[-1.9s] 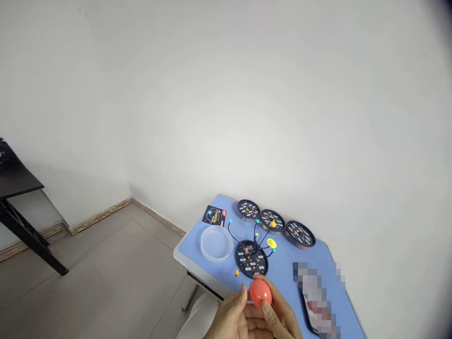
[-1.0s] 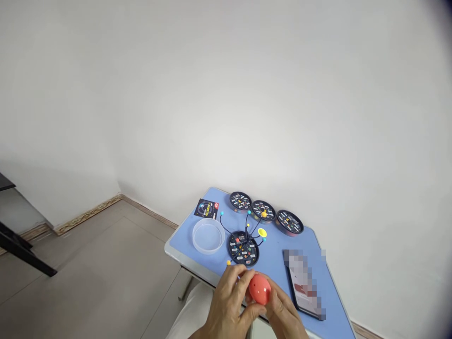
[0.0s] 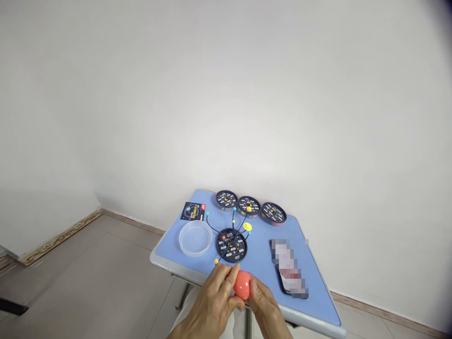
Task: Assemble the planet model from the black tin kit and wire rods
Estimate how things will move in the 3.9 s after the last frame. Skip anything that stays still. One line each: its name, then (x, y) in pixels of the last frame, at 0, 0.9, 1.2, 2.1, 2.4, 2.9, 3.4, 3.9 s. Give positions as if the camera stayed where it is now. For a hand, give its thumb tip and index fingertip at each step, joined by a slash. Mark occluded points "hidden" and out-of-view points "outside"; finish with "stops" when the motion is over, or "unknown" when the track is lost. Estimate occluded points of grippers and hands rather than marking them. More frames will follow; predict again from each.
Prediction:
red sun ball: (243, 284) (243, 295) (244, 289) (250, 280) (247, 274) (245, 221) (243, 224) (248, 219)
left hand: (240, 297)/(245, 265) (241, 302)/(248, 274) (243, 299)/(245, 266) (251, 292)/(247, 263) (253, 293)/(244, 254) (216, 229)/(222, 234) (226, 232)/(227, 241) (206, 237)/(214, 235)
right hand: (251, 279)/(234, 285) (248, 285)/(239, 309) unknown

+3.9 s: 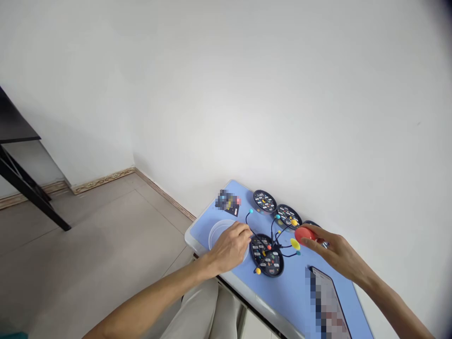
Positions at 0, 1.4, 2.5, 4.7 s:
red sun ball: (305, 236) (306, 240) hidden (291, 242)
black planet model base with wire rods: (267, 255) (271, 260) (271, 259) (274, 262)
left hand: (250, 236)/(258, 237) (263, 245)/(275, 250) (270, 250)/(280, 248) (274, 252)/(284, 253)

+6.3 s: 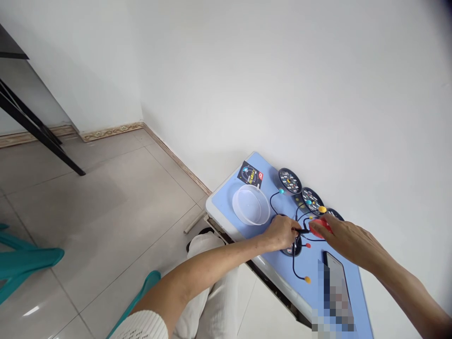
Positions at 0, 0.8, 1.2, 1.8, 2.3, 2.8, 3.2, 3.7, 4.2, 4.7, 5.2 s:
red sun ball: hidden (318, 228) (314, 228) (313, 227) (311, 225) (312, 224) (314, 225) (312, 223) stops
left hand: (294, 233)/(304, 236) (295, 233)/(305, 236) (295, 233)/(304, 238) (294, 232)/(300, 237) (298, 231)/(299, 238) (305, 231)/(300, 238) (296, 230)/(301, 236) (292, 222)/(296, 221) (316, 232)/(302, 232) (315, 232)/(306, 232) (303, 229)/(303, 232)

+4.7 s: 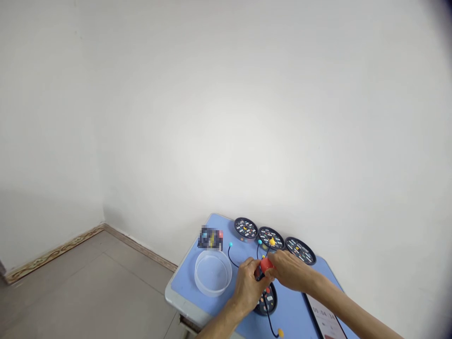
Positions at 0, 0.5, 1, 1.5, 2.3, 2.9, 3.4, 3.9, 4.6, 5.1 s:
left hand: (273, 274)/(267, 277) (266, 275)/(265, 279) (269, 274)/(268, 277) (266, 276)/(265, 278) (273, 273)/(267, 277) (269, 276)/(267, 279) (270, 274)/(266, 276) (262, 272)/(260, 259) (240, 300)/(245, 294) (241, 288)/(243, 290)
right hand: (274, 268)/(276, 276) (270, 269)/(268, 277) (277, 271)/(270, 266) (270, 268)/(272, 269) (280, 270)/(272, 269) (274, 268)/(270, 265) (274, 269)/(270, 268) (276, 265)/(270, 253) (281, 285)/(278, 293) (284, 293)/(277, 296)

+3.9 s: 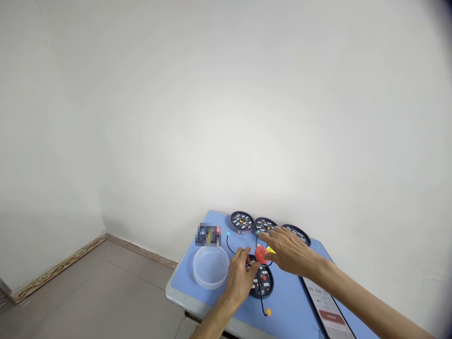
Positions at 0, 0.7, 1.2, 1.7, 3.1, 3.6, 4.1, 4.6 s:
red sun ball: (262, 254) (263, 254) (260, 254) (265, 257) (216, 238) stops
black planet model base with wire rods: (258, 279) (258, 279) (258, 277) (262, 281) (213, 265) stops
left hand: (256, 260)/(254, 249) (237, 289)/(243, 283) (238, 278)/(241, 279) (240, 278)/(242, 276) (191, 264)/(196, 266) stops
right hand: (267, 253)/(262, 242) (276, 271)/(274, 279) (279, 278)/(274, 281) (282, 282)/(276, 287) (234, 262)/(229, 266) (233, 263)/(228, 266) (233, 261)/(229, 265) (233, 261)/(227, 262)

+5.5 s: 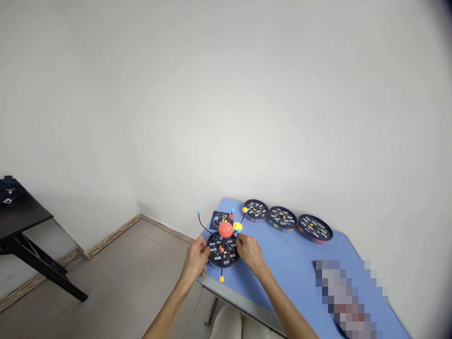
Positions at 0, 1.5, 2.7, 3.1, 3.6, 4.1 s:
red sun ball: (226, 230) (228, 200) hidden (227, 196) stops
black planet model base with wire rods: (222, 250) (226, 216) hidden (225, 211) stops
black round tin lid: (256, 210) (256, 210) (254, 209) (254, 209) (251, 217) (254, 235)
left hand: (207, 248)/(209, 247) (218, 214)/(217, 219) unknown

